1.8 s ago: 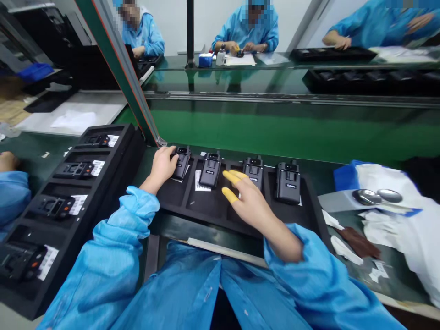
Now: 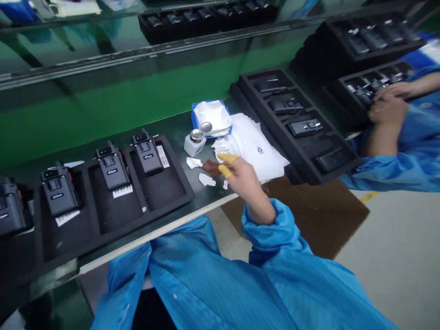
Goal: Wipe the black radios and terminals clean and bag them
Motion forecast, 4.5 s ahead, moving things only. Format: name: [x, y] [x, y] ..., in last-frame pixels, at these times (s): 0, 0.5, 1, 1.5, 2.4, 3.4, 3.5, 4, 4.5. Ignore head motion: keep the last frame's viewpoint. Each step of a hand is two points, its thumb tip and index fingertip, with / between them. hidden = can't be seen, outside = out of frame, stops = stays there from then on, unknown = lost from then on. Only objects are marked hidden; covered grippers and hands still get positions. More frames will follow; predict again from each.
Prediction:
black handheld radio: [147, 154] [147, 154] [150, 143] [149, 180] [150, 189] [151, 187] [149, 190] [153, 189] [154, 188]
small white wipe: [207, 180] [204, 175] [196, 133] [162, 154] [139, 176] [150, 166] [137, 179] [150, 177] [157, 171]
right hand: [220, 168]/[214, 157] [214, 175]/[206, 176] [203, 137]/[198, 140] [180, 157]/[156, 153] [156, 176]/[136, 184] [165, 166]/[153, 173] [155, 173]/[144, 181] [162, 179]/[153, 185] [175, 172]/[159, 177]

